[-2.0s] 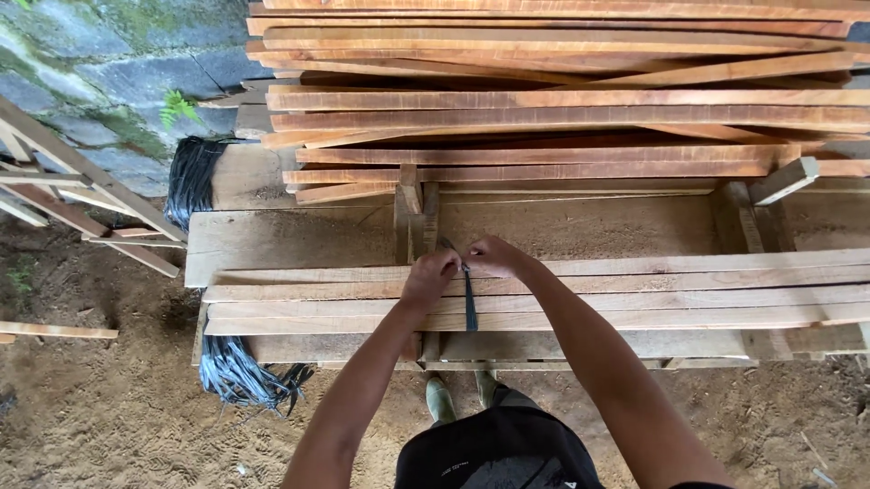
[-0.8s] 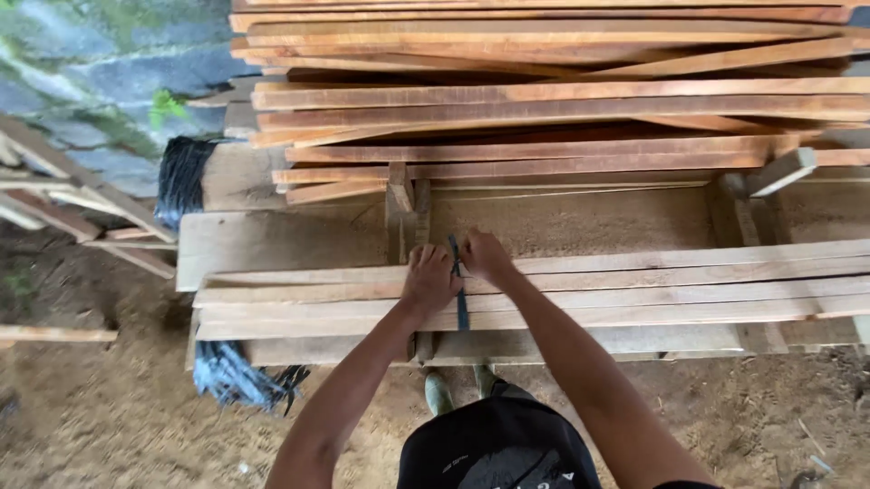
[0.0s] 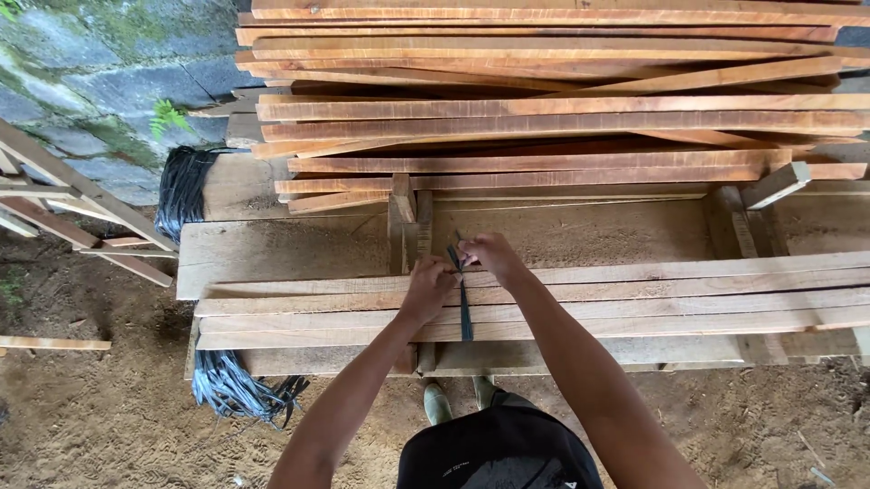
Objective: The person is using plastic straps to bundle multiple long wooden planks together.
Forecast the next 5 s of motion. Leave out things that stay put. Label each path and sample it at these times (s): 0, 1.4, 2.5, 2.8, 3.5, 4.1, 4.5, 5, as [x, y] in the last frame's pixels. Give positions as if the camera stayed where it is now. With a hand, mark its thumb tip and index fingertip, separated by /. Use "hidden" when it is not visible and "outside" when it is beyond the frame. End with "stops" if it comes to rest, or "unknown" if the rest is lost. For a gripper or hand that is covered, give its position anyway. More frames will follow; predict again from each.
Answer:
black plastic strap: [462, 289] [483, 266] stops
bundle of pale wooden planks: [542, 302] [552, 299] [545, 282] [545, 267] [577, 254] stops
left hand: [458, 271]/[455, 277] [424, 277]/[421, 273] [406, 297]/[396, 268] [395, 321]/[388, 280] [333, 346]/[336, 304] [269, 319]/[255, 318] [237, 318]/[244, 319] [204, 344]/[205, 348]
right hand: [462, 247]/[466, 251] [480, 248]/[490, 259] [477, 287]/[486, 256] [462, 291]/[487, 264] [398, 303]/[414, 298] [404, 306]/[419, 301] [404, 306]/[415, 304] [406, 299]/[415, 295]

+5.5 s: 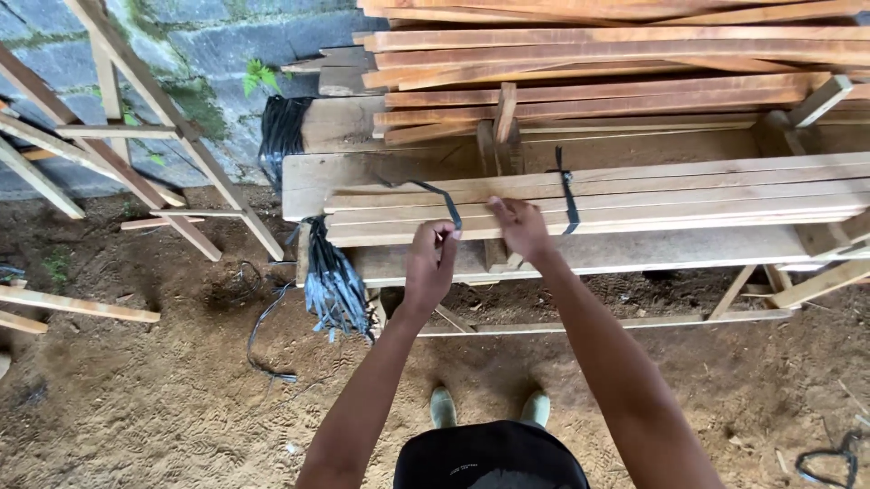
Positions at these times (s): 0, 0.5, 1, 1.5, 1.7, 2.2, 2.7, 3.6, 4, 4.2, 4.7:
black plastic strap: [438, 194] [549, 193] [595, 209] [704, 174] [727, 157] [752, 116] [777, 122] [831, 111] [829, 116] [820, 111] [812, 134]
left hand: [457, 232]/[454, 228] [512, 220]/[505, 217] [637, 199]/[644, 206] [630, 163]/[637, 164] [636, 145]/[642, 145] [674, 107]/[678, 111] [749, 120]/[746, 128] [748, 118]/[748, 122] [741, 121]/[740, 126] [731, 127]/[736, 132] [722, 139]/[715, 149]
right hand: [486, 203]/[482, 207] [556, 200]/[536, 212] [688, 224]/[678, 229] [854, 192]/[852, 193] outside outside [798, 130]/[793, 108] [851, 114]/[844, 108] [845, 117]/[837, 110] [821, 117]/[814, 109] [796, 120]/[783, 117]

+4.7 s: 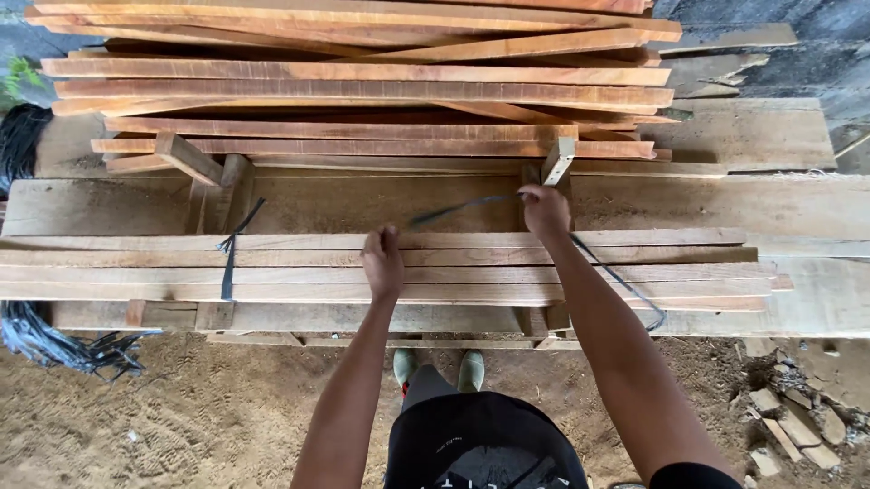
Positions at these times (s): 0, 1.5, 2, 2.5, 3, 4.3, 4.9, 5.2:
black plastic strap: [544, 215] [607, 249] [607, 262] [480, 303] [502, 252] [489, 252] [479, 237] [482, 243]
left hand: [394, 227]/[395, 235] [456, 303]/[445, 302] [473, 297]/[460, 291] [475, 319]/[472, 318] [479, 310]/[477, 310] [497, 210]/[500, 217] [477, 214]/[482, 203] [486, 222]/[488, 217]
right hand: [528, 197]/[520, 191] [502, 217]/[499, 218] [499, 215]/[501, 218] [504, 227]/[505, 216] [505, 294]/[504, 262] [509, 208]/[502, 201] [500, 197]/[498, 197] [496, 209]/[494, 205]

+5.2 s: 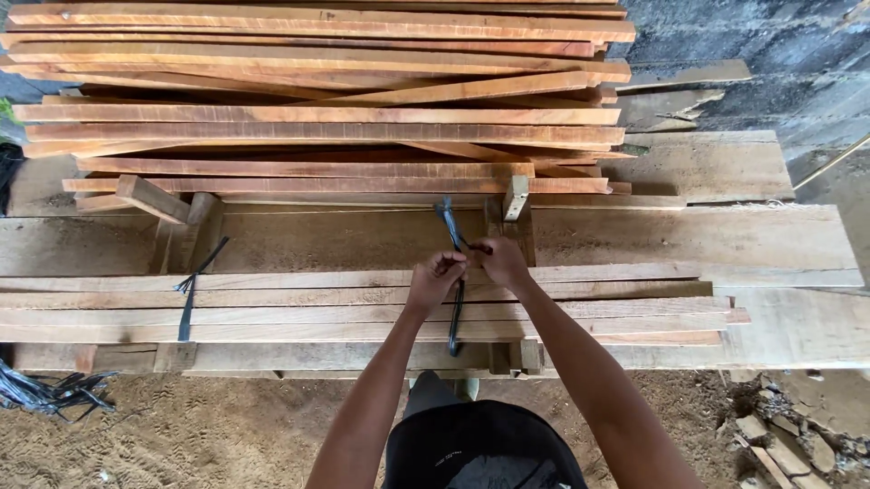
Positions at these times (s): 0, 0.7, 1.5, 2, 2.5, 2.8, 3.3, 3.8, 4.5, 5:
left hand: [461, 264]/[464, 258] [471, 250]/[466, 245] [477, 253]/[477, 252] [483, 263]/[463, 280] [472, 262]/[468, 275] [466, 255]/[467, 275] [463, 245]/[459, 273] [461, 245]/[461, 258] [473, 250]/[467, 263] [475, 248]/[469, 264]
right hand: [473, 250]/[472, 245] [478, 235]/[475, 238] [475, 256]/[476, 250] [490, 235]/[486, 243] [478, 258]/[477, 260] [478, 252]/[475, 251] [477, 253]/[475, 247] [475, 251]/[479, 250] [477, 242]/[477, 239] [485, 230]/[485, 243]

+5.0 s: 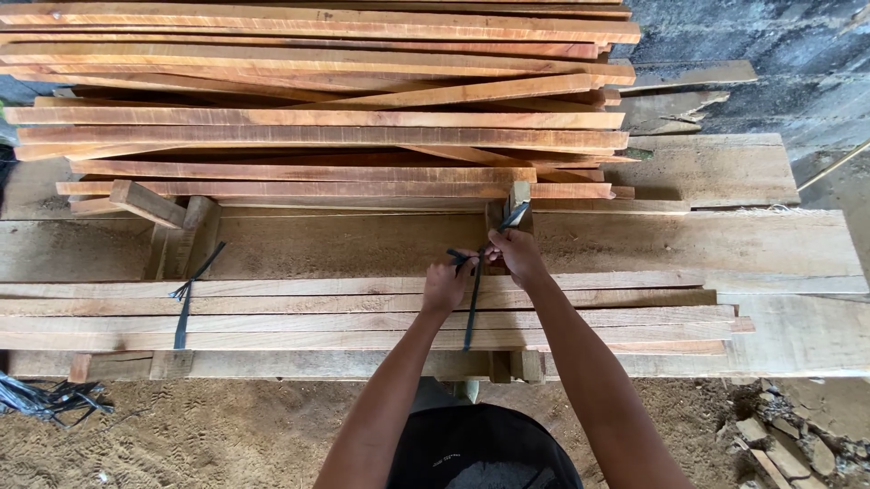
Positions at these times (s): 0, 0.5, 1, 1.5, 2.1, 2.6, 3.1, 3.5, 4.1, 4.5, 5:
black plastic strap: [476, 283] [467, 278] [473, 276] [473, 273] [473, 278] [474, 274] [474, 275] [469, 274] [473, 270] [484, 266] [479, 273]
left hand: [479, 252]/[472, 268] [464, 248]/[465, 246] [469, 256]/[469, 254] [469, 252]/[465, 252] [466, 276]/[465, 274] [464, 260]/[458, 280] [466, 261]/[458, 282] [467, 285]/[474, 292] [466, 272]/[474, 279] [481, 271]/[485, 285] [471, 271]/[483, 283]
right hand: [489, 233]/[489, 245] [475, 246]/[472, 246] [473, 243]/[477, 258] [480, 233]/[480, 244] [479, 231]/[483, 242] [476, 257]/[478, 247] [474, 246]/[480, 253] [474, 243]/[482, 245] [473, 231]/[473, 239] [510, 217]/[503, 229] [484, 224]/[484, 231]

